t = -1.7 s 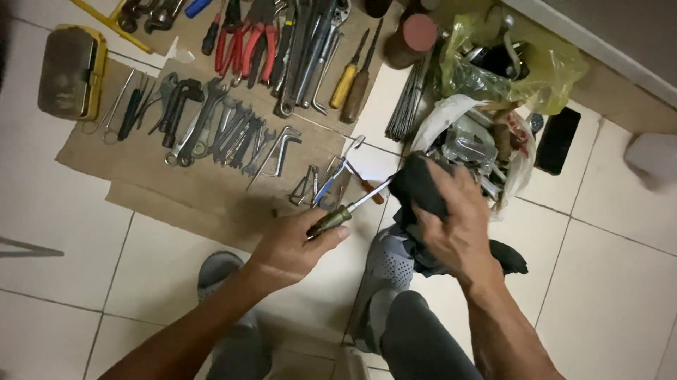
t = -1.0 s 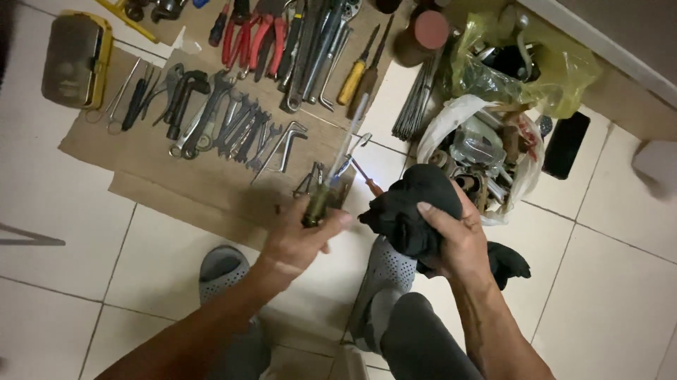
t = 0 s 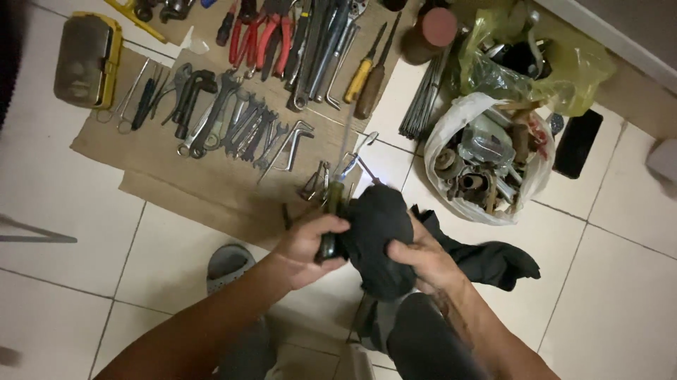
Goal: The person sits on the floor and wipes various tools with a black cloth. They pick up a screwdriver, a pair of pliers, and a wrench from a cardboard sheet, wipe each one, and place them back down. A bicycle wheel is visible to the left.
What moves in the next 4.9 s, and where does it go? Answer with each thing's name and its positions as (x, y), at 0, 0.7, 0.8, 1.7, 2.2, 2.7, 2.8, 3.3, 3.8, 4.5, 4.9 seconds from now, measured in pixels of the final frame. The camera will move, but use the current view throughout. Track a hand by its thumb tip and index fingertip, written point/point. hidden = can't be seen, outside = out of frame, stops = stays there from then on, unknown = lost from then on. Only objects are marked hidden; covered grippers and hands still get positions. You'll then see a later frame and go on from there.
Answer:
black wiping cloth: (379, 237) (434, 172) (417, 174) (385, 190) (368, 198) (402, 181) (379, 197) (405, 181) (433, 165) (434, 155) (405, 186)
large green-handled screwdriver: (337, 182) (354, 208) (355, 206) (354, 194) (351, 198) (357, 202) (353, 205) (358, 206) stops
left hand: (352, 219)/(346, 226) (351, 230)/(343, 232) (351, 228)/(346, 231) (341, 220)/(338, 199) (338, 216)/(336, 189) (338, 215)/(342, 227) (335, 211)/(340, 220) (339, 226)/(341, 220) (338, 216)/(345, 217) (356, 220)/(365, 224) (348, 212)/(360, 232)
right hand: (383, 248)/(384, 207) (431, 184)/(438, 139) (418, 190)/(416, 146) (385, 203)/(383, 165) (376, 206)/(369, 172) (407, 193)/(402, 159) (388, 207)/(378, 175) (405, 193)/(400, 160) (435, 177)/(435, 139) (440, 170)/(440, 133) (406, 205)/(408, 162)

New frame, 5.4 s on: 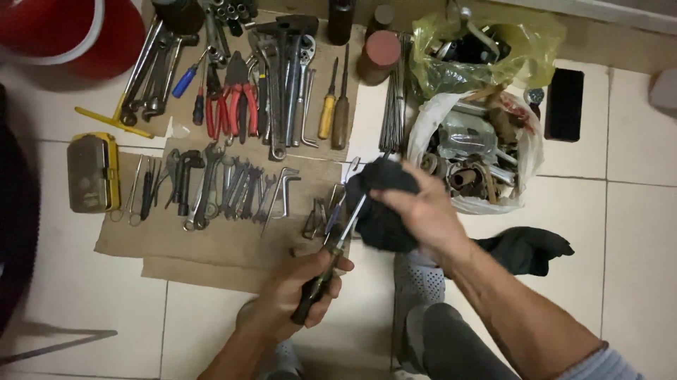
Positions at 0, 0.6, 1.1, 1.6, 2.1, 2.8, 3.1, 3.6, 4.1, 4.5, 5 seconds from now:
black wiping cloth: (381, 206) (410, 186) (432, 178) (356, 236) (366, 225) (358, 233) (346, 238) (362, 265) (398, 273) (424, 253) (425, 266)
large green-handled screwdriver: (338, 248) (346, 258) (331, 226) (336, 207) (375, 185) (332, 198) (316, 218) (323, 225) (303, 151) (349, 117) (337, 115)
left hand: (322, 250)/(347, 265) (332, 278)/(343, 288) (329, 258)/(338, 258) (333, 229)/(319, 215) (356, 240)/(343, 228) (334, 230)/(335, 214) (322, 218)/(323, 221) (324, 231)/(334, 233) (306, 137)/(300, 152) (357, 100)/(344, 110) (338, 103)/(333, 106)
right hand: (383, 199)/(374, 171) (398, 186)/(403, 158) (445, 156)/(436, 151) (375, 211)/(349, 179) (358, 210)/(357, 192) (338, 255)/(338, 187) (335, 266)/(329, 209) (347, 280)/(331, 245) (378, 265)/(377, 253) (417, 243)/(418, 252) (422, 272)/(420, 266)

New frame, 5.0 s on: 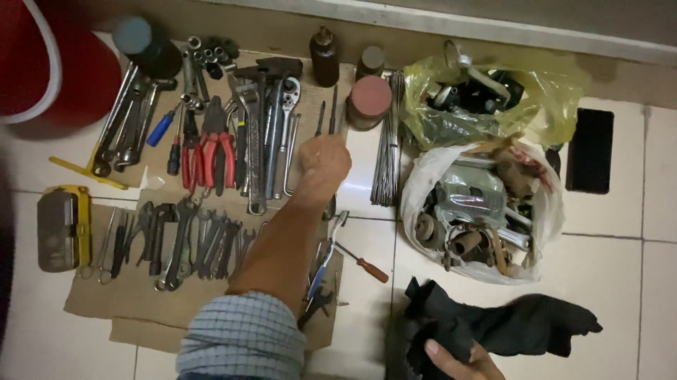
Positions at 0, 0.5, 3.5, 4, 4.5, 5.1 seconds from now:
black wiping cloth: (436, 340) (433, 340) hidden hidden (400, 311) (302, 332)
small blue-handled screwdriver: (165, 122) (165, 122) (168, 136) (180, 150) (148, 204) (236, 334)
black and red handled screwdriver: (177, 142) (177, 142) (177, 142) (185, 162) (164, 211) (261, 361)
left hand: (337, 154)/(333, 157) (354, 177)/(327, 147) (177, 153)/(163, 154) (186, 164)/(172, 165) (177, 217)/(185, 211) (274, 343)/(286, 336)

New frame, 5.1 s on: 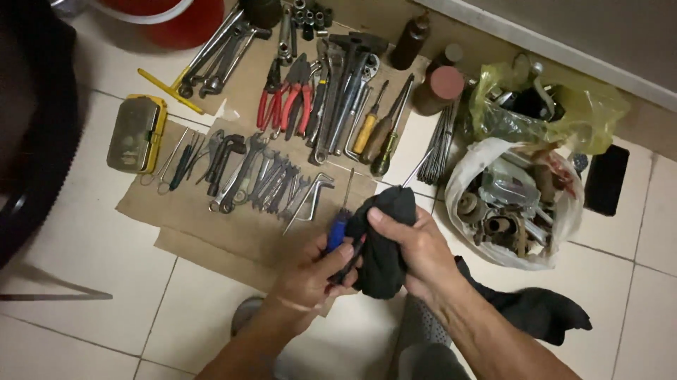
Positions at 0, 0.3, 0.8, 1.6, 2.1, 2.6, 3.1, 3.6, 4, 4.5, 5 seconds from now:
black wiping cloth: (383, 241) (391, 220) (383, 246) (401, 225) (374, 257) (413, 225) (395, 248) (359, 278) (358, 284) (367, 319) (373, 294)
small blue-handled screwdriver: (341, 222) (333, 237) (329, 231) (326, 234) (337, 244) (346, 257) (339, 247) (318, 249) (318, 251) (299, 242) (323, 264)
black and red handled screwdriver: (360, 245) (358, 235) (357, 250) (359, 250) (356, 257) (372, 257) (365, 268) (347, 261) (345, 267) (343, 294) (361, 266)
left hand: (349, 250)/(357, 249) (341, 256)/(346, 249) (336, 257)/(345, 263) (335, 259)/(344, 262) (344, 261)/(350, 260) (356, 275)/(363, 269) (348, 265)/(353, 255) (338, 255)/(341, 249) (339, 254)/(343, 251) (322, 247)/(328, 240) (345, 264)/(351, 267)
right hand: (375, 217)/(375, 218) (391, 185)/(386, 184) (375, 230)/(372, 226) (404, 195)/(404, 188) (370, 239)/(366, 237) (422, 196)/(414, 198) (389, 226)/(390, 231) (348, 294)/(350, 280) (347, 301)/(350, 290) (357, 332)/(348, 310) (368, 307)/(367, 279)

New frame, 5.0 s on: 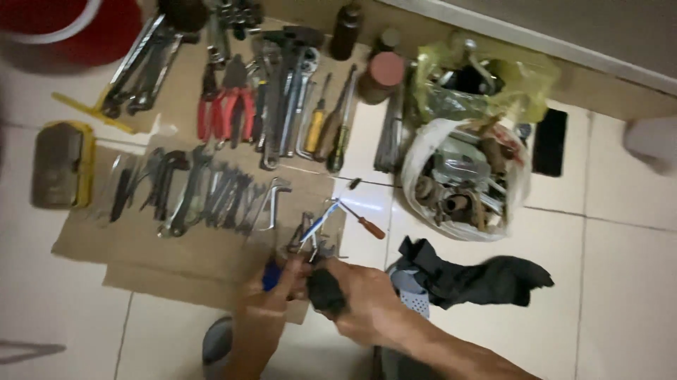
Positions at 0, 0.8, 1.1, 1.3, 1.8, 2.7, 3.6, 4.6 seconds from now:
black wiping cloth: (327, 292) (343, 313) (335, 290) (335, 289) (338, 289) (339, 280) (328, 285) (414, 308)
small blue-handled screwdriver: (272, 271) (269, 271) (263, 268) (263, 269) (263, 267) (269, 274) (274, 272) (312, 142)
black and red handled screwdriver: (312, 266) (306, 286) (303, 279) (303, 278) (296, 271) (300, 271) (302, 264) (313, 170)
left hand: (295, 268)/(303, 268) (295, 276)/(304, 273) (289, 266)/(300, 270) (290, 267)/(299, 260) (290, 268)/(296, 269) (293, 278)/(300, 277) (299, 275)/(305, 272) (321, 149)/(318, 162)
right hand: (324, 306)/(319, 278) (332, 328)/(316, 297) (327, 321)/(322, 285) (328, 319)/(324, 286) (329, 317)/(326, 279) (323, 303)/(328, 282) (332, 294)/(331, 261) (406, 282)/(398, 288)

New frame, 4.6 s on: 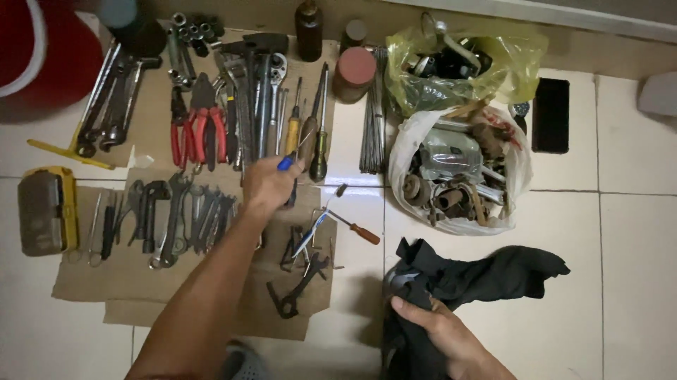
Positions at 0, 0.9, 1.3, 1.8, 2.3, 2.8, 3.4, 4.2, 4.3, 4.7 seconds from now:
black wiping cloth: (410, 327) (423, 319) (418, 288) (365, 281) (365, 271) (338, 277) (320, 314) (331, 330) (318, 312) (323, 326)
small blue-handled screwdriver: (289, 159) (317, 145) (318, 187) (321, 284) (315, 315) (305, 308) (301, 307) (295, 306) (290, 299) (282, 291)
black and red handled screwdriver: (293, 188) (317, 140) (311, 149) stops
left hand: (299, 166)/(298, 179) (306, 147)/(308, 131) (327, 190)/(317, 197) (328, 297)/(335, 299) (314, 299)/(327, 304) (302, 281)/(317, 294) (296, 293)/(300, 279) (290, 299)/(299, 297) (287, 293)/(292, 293) (270, 272)/(276, 274)
right hand: (399, 301)/(393, 305) (431, 281)/(411, 291) (432, 262)/(409, 264) (357, 258)/(354, 256) (361, 244)/(356, 247) (326, 254)/(321, 257) (303, 322)/(297, 277) (315, 339)/(305, 307) (312, 342)/(298, 296) (298, 328)/(295, 319)

